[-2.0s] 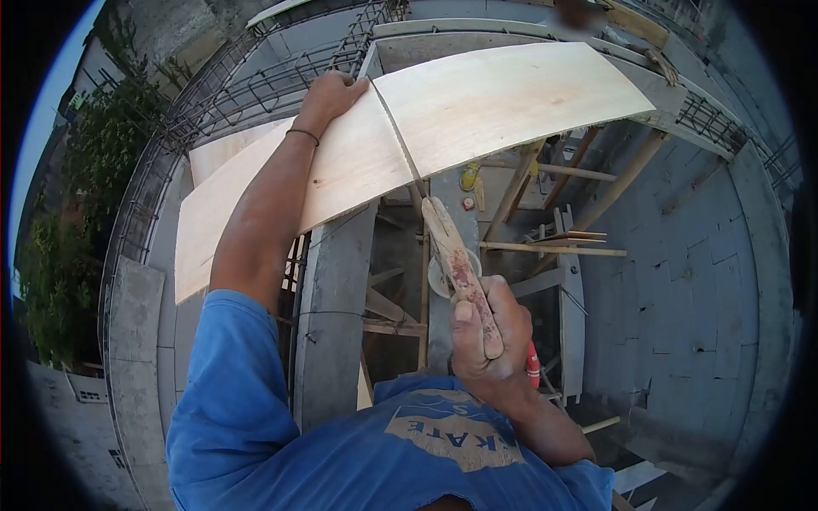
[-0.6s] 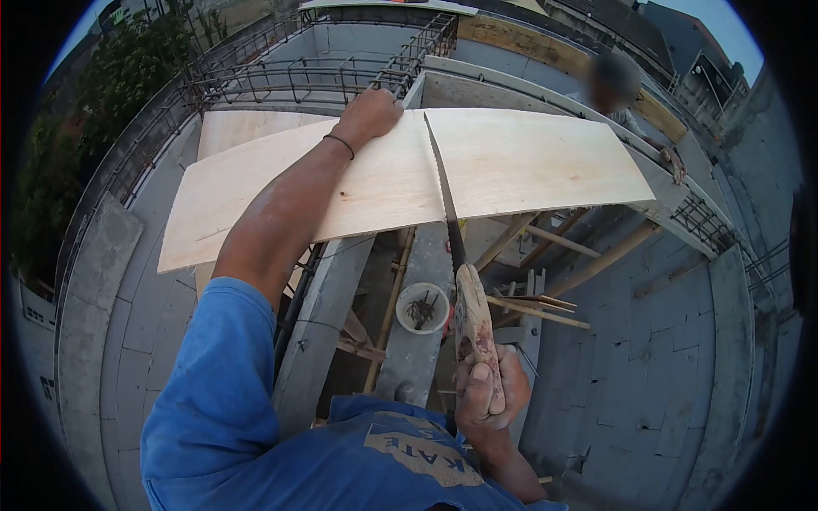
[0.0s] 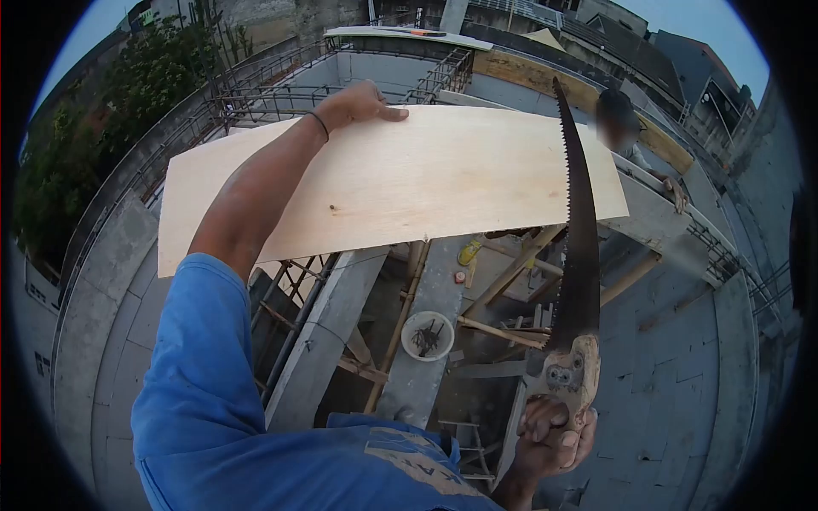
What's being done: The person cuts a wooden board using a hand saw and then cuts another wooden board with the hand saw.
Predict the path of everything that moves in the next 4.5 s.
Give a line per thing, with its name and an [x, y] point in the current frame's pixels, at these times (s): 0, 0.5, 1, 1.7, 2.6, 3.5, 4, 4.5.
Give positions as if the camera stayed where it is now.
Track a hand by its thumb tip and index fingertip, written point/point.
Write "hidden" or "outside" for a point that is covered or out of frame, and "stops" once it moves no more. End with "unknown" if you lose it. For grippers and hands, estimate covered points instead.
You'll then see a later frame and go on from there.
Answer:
hand saw with wooden handle: [579, 287] [605, 289] [576, 267] [557, 279] [525, 258] [501, 231] [485, 214] [488, 165]
long pale plywood board: [390, 176] [143, 155] [173, 232] [216, 269] [234, 269] [261, 261] stops
left hand: [406, 116]/[376, 117] [97, 53]/[81, 76] [129, 195]/[106, 213] [183, 226]/[173, 232] [210, 249]/[207, 252] [231, 273]/[232, 270] [237, 284]/[238, 280] [234, 291]/[236, 282]
right hand: [578, 435]/[562, 414] [613, 382]/[593, 375] [601, 361]/[579, 354] [586, 355]/[567, 355] [559, 332]/[541, 334] [539, 307]/[522, 304] [530, 286]/[514, 286] [527, 234]/[517, 234]

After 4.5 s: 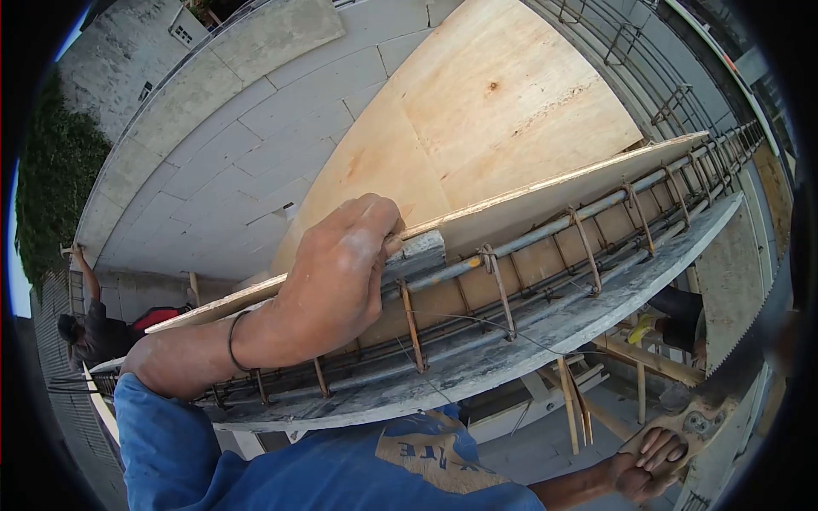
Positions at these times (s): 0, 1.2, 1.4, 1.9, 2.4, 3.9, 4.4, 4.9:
hand saw with wooden handle: [735, 373] [724, 388] [720, 395] [714, 384] [718, 354] [567, 380] [523, 393] [563, 419]
long pale plywood board: [441, 227] [476, 227] [474, 220] [442, 230] [441, 231] [457, 236] [449, 240] [464, 228]
left hand: [374, 239]/[387, 234] [384, 234]/[388, 235] [377, 232]/[381, 233] [369, 237]/[379, 237] [363, 237]/[374, 237] [398, 259]/[378, 245] [401, 250]/[386, 238] [390, 228]/[381, 235]
right hand: [673, 475]/[672, 455] [654, 497]/[659, 469] [655, 497]/[654, 473] [650, 489]/[650, 462] [668, 464]/[663, 437] outside/[561, 497] outside/[534, 491] outside/[545, 501]

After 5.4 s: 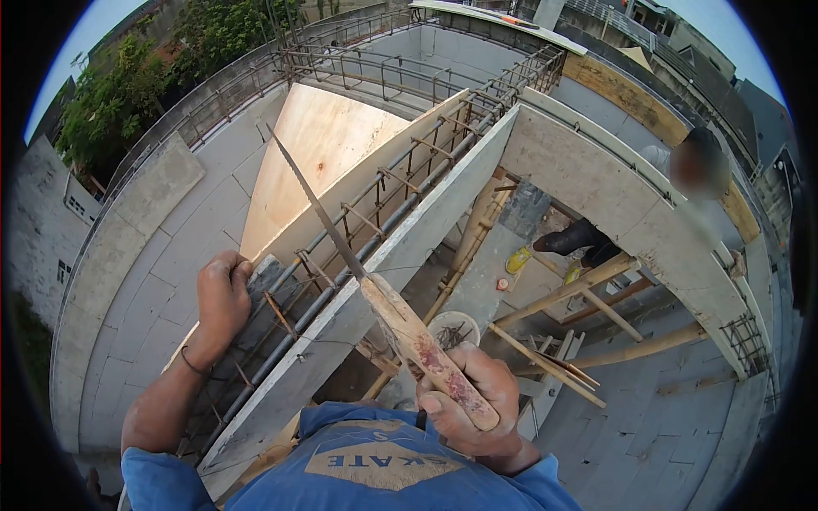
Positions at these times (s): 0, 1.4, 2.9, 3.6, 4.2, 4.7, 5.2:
hand saw with wooden handle: [364, 278] [396, 262] [618, 484] [595, 460] [512, 368] [470, 331] [415, 317]
long pale plywood board: [288, 245] [247, 247] [459, 226] [479, 228] [446, 218] [444, 215] [424, 215]
left hand: [242, 261]/[242, 267] [220, 227]/[218, 232] [472, 140]/[454, 139] [473, 149]/[465, 138] [465, 140]/[452, 138] [449, 138]/[446, 141] [443, 137]/[444, 141]
right hand: [416, 397]/[427, 371] [462, 374]/[457, 357] outside outside [483, 462]/[483, 458] [446, 416]/[447, 415] [372, 412]/[383, 410]

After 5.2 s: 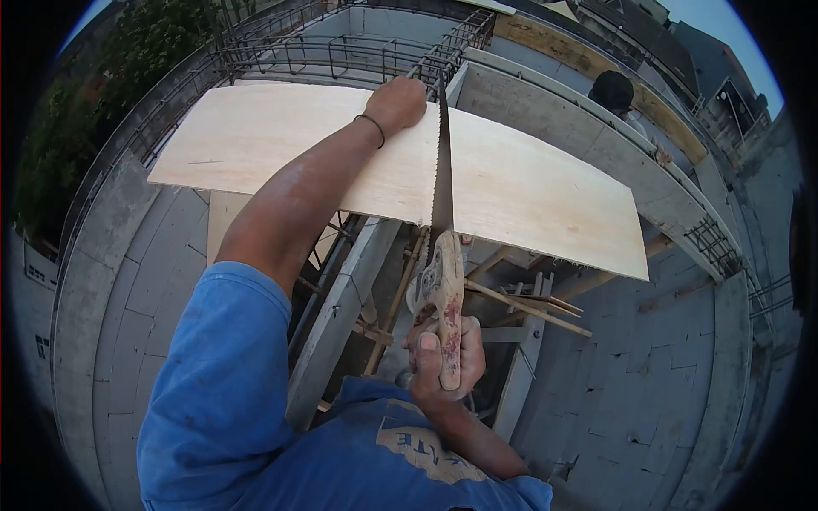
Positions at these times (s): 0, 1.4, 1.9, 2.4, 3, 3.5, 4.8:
hand saw with wooden handle: [444, 230] [449, 253] [451, 259] [444, 291] [452, 326] [447, 306] [448, 277]
long pale plywood board: [403, 166] [417, 170] [417, 168] [424, 163] stops
right hand: [429, 331]/[434, 331] [430, 349]/[442, 347] [437, 351]/[446, 351] [419, 387]/[439, 380] [437, 408]/[455, 399] [422, 394]/[441, 386] [431, 373]/[442, 365]

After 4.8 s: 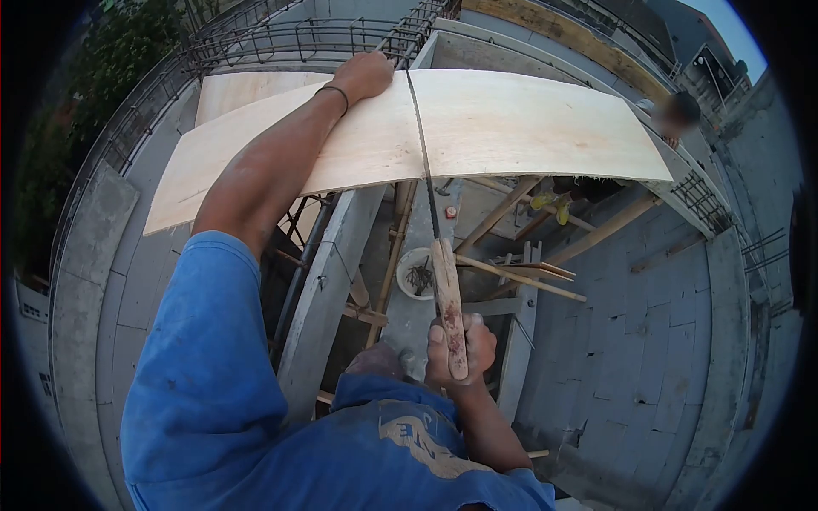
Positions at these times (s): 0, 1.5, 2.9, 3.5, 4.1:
hand saw with wooden handle: [437, 236] [431, 203] [434, 213] [433, 274] [432, 281]
right hand: [431, 340]/[441, 331] [424, 297]/[437, 297] [430, 305]/[439, 305] [420, 354]/[433, 352] [413, 365]/[421, 363]

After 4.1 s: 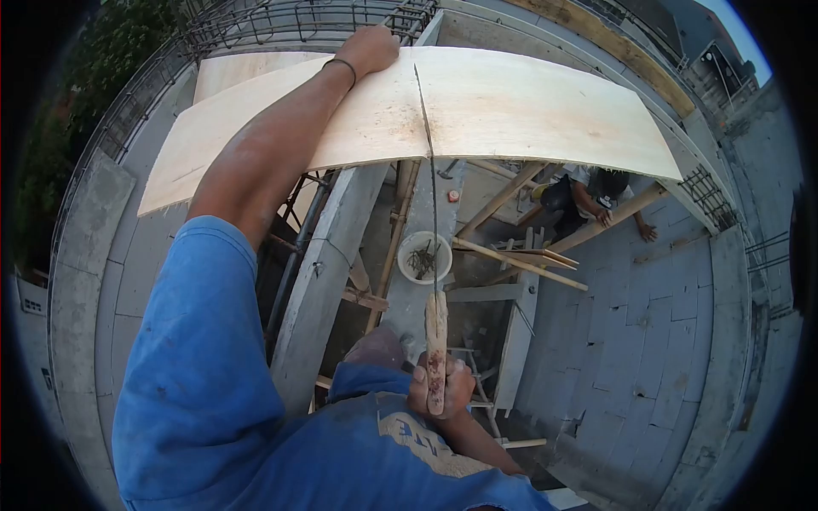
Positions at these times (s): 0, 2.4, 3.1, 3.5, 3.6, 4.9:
hand saw with wooden handle: [436, 268] hidden [638, 424] [575, 375] [558, 371] [495, 368]
long pale plywood board: [406, 106] hidden [558, 385] [509, 360] [498, 362] [445, 351]

